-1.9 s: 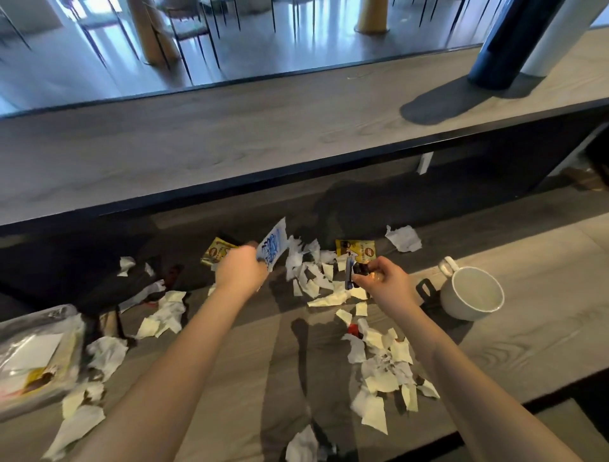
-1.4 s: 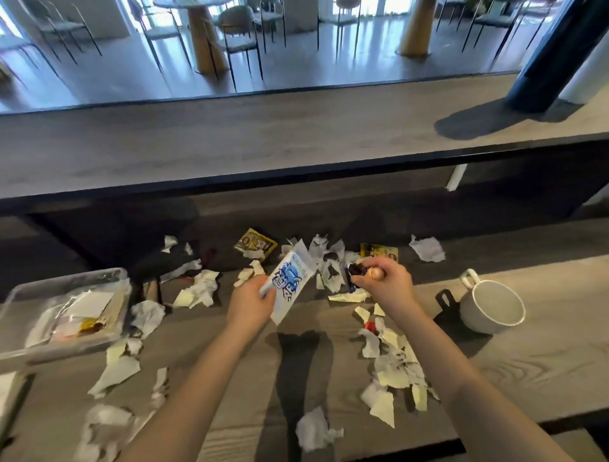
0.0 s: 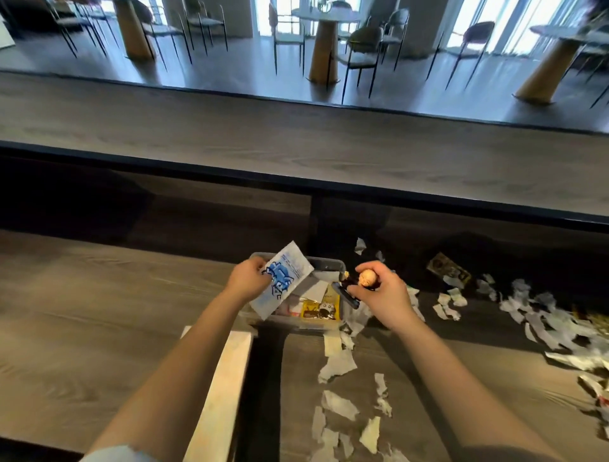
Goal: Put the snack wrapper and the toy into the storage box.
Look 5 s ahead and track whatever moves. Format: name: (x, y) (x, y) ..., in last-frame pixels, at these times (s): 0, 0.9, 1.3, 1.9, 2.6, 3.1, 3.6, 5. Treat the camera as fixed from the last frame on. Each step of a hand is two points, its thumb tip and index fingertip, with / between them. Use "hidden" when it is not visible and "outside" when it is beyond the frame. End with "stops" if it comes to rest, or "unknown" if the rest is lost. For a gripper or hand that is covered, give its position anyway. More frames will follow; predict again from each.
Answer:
white and blue snack packet: (282, 277) (310, 279) (299, 280) stops
small toy figurine: (358, 284) (368, 284) (334, 273) (322, 276) stops
yellow snack packet: (448, 270) (448, 270) (448, 270) (448, 270) (448, 270) (448, 270) (445, 266) (452, 297)
left hand: (267, 276)/(266, 269) (317, 302)/(320, 279) (267, 288)/(257, 266) (258, 299)/(240, 277) (335, 312)/(333, 297) (365, 292)/(362, 274) (361, 288)/(354, 272) (369, 316)/(348, 298)
right hand: (349, 287)/(354, 271) (357, 289)/(363, 274) (326, 275)/(332, 261) (322, 292)/(320, 271) (403, 289)/(396, 288) (463, 301)/(454, 303) (451, 277)/(457, 276) (467, 299)/(465, 293)

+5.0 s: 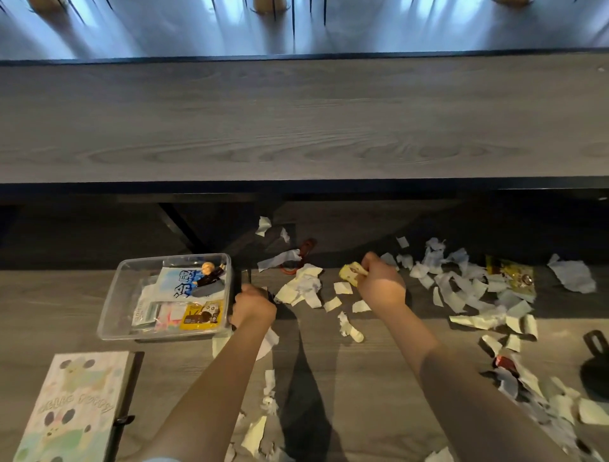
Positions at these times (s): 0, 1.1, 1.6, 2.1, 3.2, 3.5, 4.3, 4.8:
yellow snack packet: (353, 273) (281, 302) (158, 285) (140, 307) (140, 301) stops
flat beige wooden piece: (246, 279) (177, 293) (42, 315) (58, 326) (148, 329) (162, 326) stops
red bottle opener: (302, 254) (302, 254) (302, 254) (302, 254) (302, 254) (302, 254) (302, 254) (294, 295)
left hand: (265, 308)/(245, 290) (174, 298)/(181, 293) (46, 314)/(58, 312) (52, 320)/(56, 313) (127, 343)/(137, 328) (143, 326)/(147, 312) (198, 343)/(204, 314) (235, 330)/(238, 302)
right hand: (365, 275)/(365, 268) (278, 283)/(291, 262) (156, 284)/(165, 263) (143, 299)/(145, 271) (164, 313)/(172, 309) (206, 286)/(209, 280) (272, 303)/(276, 272) (301, 287)/(300, 275)

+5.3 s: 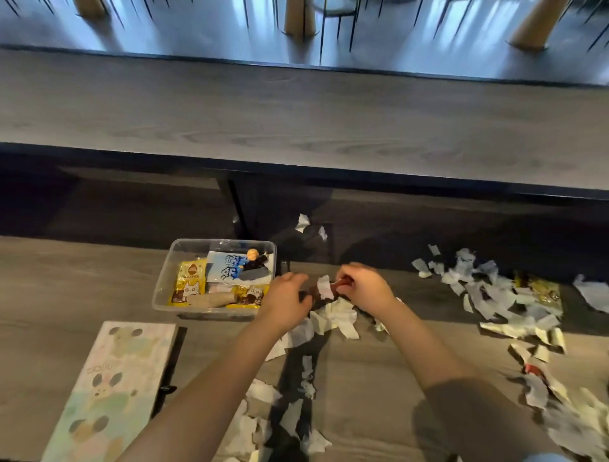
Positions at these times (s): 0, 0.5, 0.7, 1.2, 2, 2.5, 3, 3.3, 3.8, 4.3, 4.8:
red bottle opener: (329, 287) (369, 295) (389, 307) (439, 318) (465, 345) (443, 334) (275, 325) (185, 299) (168, 282) (246, 286) (243, 291)
red and black stick sachet: (535, 371) hidden hidden hidden (555, 375) (544, 329) (348, 323) (259, 282) (228, 284) (224, 286) (221, 287)
left hand: (309, 293)/(307, 271) (353, 303)/(360, 274) (383, 317)/(388, 320) (428, 328)/(430, 335) (452, 351)/(465, 365) (442, 343)/(435, 337) (275, 334)/(277, 329) (183, 307)/(185, 298) (164, 287)/(164, 276) (238, 282)/(251, 278) (259, 279)/(259, 270)
right hand: (339, 288)/(338, 285) (381, 288)/(378, 284) (403, 303)/(398, 297) (542, 349)/(536, 338) (538, 347)/(535, 347) (557, 304)/(549, 301) (350, 298)/(354, 305) (280, 267)/(283, 268) (236, 287)/(246, 265) (290, 300)/(295, 274) (329, 299)/(331, 278)

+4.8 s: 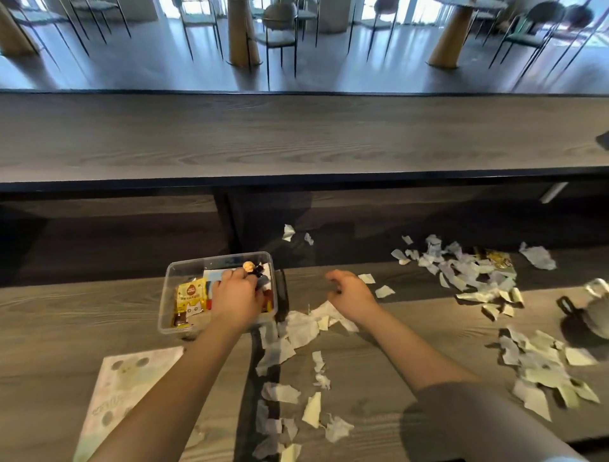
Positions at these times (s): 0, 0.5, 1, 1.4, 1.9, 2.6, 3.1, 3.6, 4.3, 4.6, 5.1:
yellow snack packet: (497, 260) (497, 260) (497, 260) (489, 256) (504, 240) (403, 305) (214, 287) (194, 292) (190, 300) stops
left hand: (262, 286)/(259, 278) (397, 301)/(385, 292) (442, 305)/(427, 299) (437, 273)/(426, 276) (470, 263)/(457, 246) (396, 305)/(388, 311) (203, 300)/(206, 294) (189, 310)/(171, 287) (229, 327)/(221, 307) (268, 370)/(257, 339) (291, 360)/(279, 330)
right hand: (329, 293)/(326, 275) (460, 297)/(452, 285) (520, 281)/(512, 276) (498, 263)/(496, 249) (519, 242)/(513, 235) (425, 290)/(421, 286) (303, 308)/(289, 290) (279, 321)/(264, 290) (277, 321)/(267, 288) (316, 340)/(309, 318) (329, 344)/(316, 315)

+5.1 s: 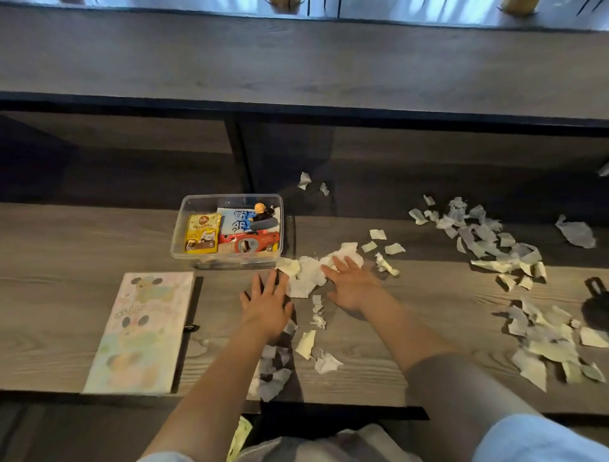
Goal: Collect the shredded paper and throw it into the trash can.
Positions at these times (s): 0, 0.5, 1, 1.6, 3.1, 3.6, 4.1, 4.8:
shredded paper scraps: (309, 274) (346, 286) (274, 343) (357, 291) (359, 283) (362, 288) (388, 285) (508, 330)
left hand: (292, 298)/(284, 270) (323, 294)/(325, 276) (276, 357)/(249, 330) (336, 324)/(321, 300) (321, 255)/(315, 243) (336, 265)/(330, 249) (475, 327)/(468, 297) (461, 353)/(449, 318)
right hand: (330, 289)/(322, 262) (376, 297)/(364, 274) (299, 355)/(283, 333) (369, 311)/(360, 308) (331, 221)/(324, 203) (392, 266)/(387, 247) (515, 327)/(521, 306) (507, 334)/(520, 310)

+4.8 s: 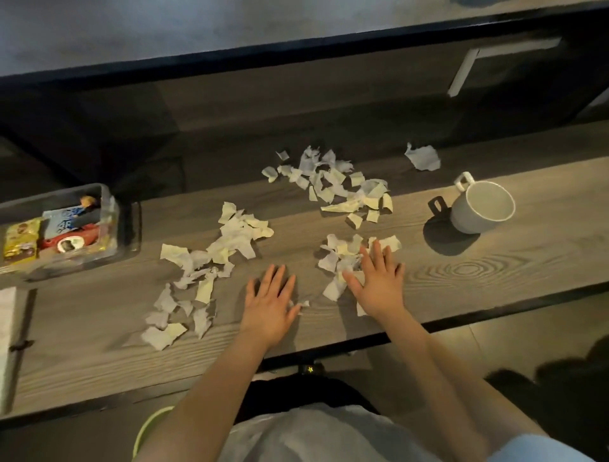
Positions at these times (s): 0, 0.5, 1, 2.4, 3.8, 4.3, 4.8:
shredded paper scraps: (347, 267) (246, 265) (264, 274) (296, 242) (275, 246) (259, 249) (245, 251)
left hand: (300, 299)/(293, 269) (232, 294)/(226, 265) (247, 254)/(240, 231) (295, 221)/(292, 206) (251, 211)/(246, 204) (228, 256)/(219, 243) (161, 334)/(154, 310)
right hand: (346, 270)/(364, 244) (264, 280)/(276, 251) (330, 223)/(341, 207) (318, 213)/(316, 200) (281, 198)/(273, 182) (276, 230)/(271, 218) (254, 304)/(256, 289)

